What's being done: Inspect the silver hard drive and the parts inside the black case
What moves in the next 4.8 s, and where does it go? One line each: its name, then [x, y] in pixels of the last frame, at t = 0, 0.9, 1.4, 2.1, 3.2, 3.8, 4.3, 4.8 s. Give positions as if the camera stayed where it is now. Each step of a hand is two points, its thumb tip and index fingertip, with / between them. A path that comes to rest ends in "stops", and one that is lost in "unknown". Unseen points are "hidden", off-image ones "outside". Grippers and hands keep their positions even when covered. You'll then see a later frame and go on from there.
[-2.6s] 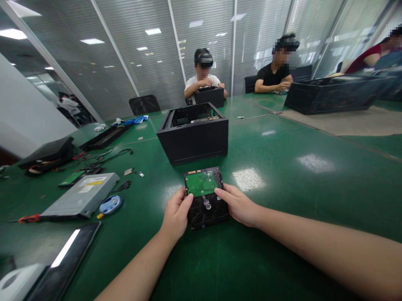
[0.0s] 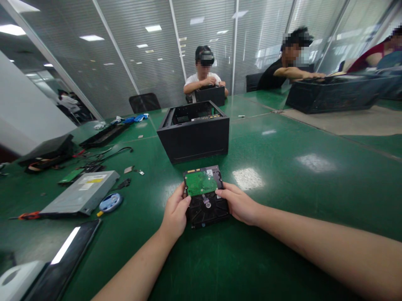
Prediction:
silver hard drive with green circuit board: [206, 196] [206, 196] [207, 196] [206, 196] [188, 207] [189, 208] stops
left hand: [191, 196]/[195, 177] [192, 195]/[195, 177] [192, 194]/[195, 176] [192, 195]/[194, 176] [161, 189]/[206, 182] [159, 193]/[202, 186] [159, 192]/[201, 186] [163, 192]/[200, 187]
right hand: [215, 193]/[207, 187] [215, 192]/[208, 187] [215, 193]/[208, 186] [215, 191]/[208, 186] [210, 264]/[180, 245] [208, 243]/[201, 186] [208, 249]/[205, 183] [208, 244]/[205, 184]

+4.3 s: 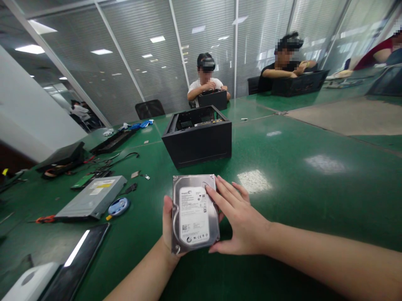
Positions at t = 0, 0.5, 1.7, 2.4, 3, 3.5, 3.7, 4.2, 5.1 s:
silver hard drive with green circuit board: [195, 212] [196, 213] [196, 213] [197, 214] [201, 203] [207, 190] [207, 190] [211, 192] [212, 193]
left hand: [165, 196]/[206, 190] [169, 196]/[205, 192] [171, 196]/[206, 193] [172, 200]/[207, 194] [198, 199]/[181, 179] [198, 197]/[185, 176] [199, 199]/[186, 175] [206, 202]/[189, 175] [206, 203]/[189, 175]
right hand: [214, 254]/[210, 188] [214, 249]/[210, 189] [215, 248]/[209, 190] [215, 243]/[208, 191] [216, 236]/[206, 202] [219, 198]/[217, 191] [218, 199]/[217, 191] [220, 193]/[219, 190] [220, 195]/[218, 189]

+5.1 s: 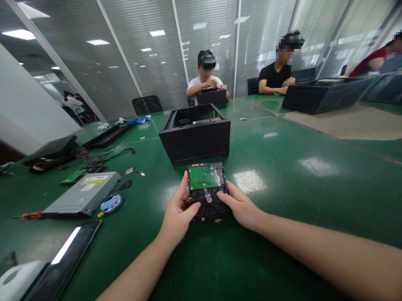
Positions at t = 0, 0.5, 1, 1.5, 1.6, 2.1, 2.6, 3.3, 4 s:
silver hard drive with green circuit board: [208, 191] [208, 192] [207, 193] [207, 194] [207, 195] [208, 195] [206, 194] [186, 229] [187, 226]
left hand: [202, 201]/[185, 173] [199, 198]/[186, 174] [197, 196]/[186, 175] [192, 194]/[186, 175] [188, 192]/[187, 175] [196, 196]/[187, 175] [198, 199]/[187, 175] [157, 196]/[205, 190] [158, 192]/[205, 187]
right hand: [216, 194]/[214, 188] [216, 202]/[215, 189] [216, 205]/[212, 188] [216, 203]/[212, 188] [218, 198]/[212, 186] [218, 197]/[211, 185] [218, 199]/[210, 186] [213, 268]/[187, 243] [214, 254]/[197, 242]

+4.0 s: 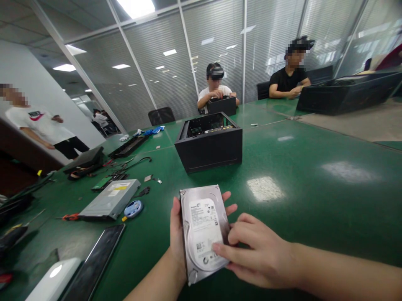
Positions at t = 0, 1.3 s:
silver hard drive with green circuit board: [205, 232] [166, 204]
left hand: [177, 198]/[221, 194] [180, 192]/[159, 186]
right hand: [233, 264]/[216, 249] [233, 223]/[219, 213]

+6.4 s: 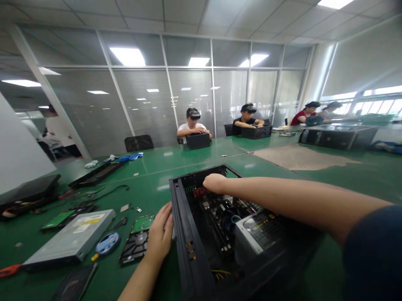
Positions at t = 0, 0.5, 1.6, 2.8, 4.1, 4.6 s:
silver hard drive with green circuit board: [138, 238] [138, 238] [141, 238] [206, 223] [196, 222] [200, 212]
open black computer case: [232, 234] [190, 171] stops
left hand: [172, 216]/[175, 203] [170, 214]/[169, 201] [165, 222]/[151, 214] [196, 218]/[195, 211] [185, 214]/[194, 215] [194, 216]/[186, 206]
right hand: [212, 188]/[208, 187] outside/[224, 227] [200, 223]/[200, 218] [214, 207]/[206, 210] [209, 232]/[200, 222] [211, 226]/[207, 212]

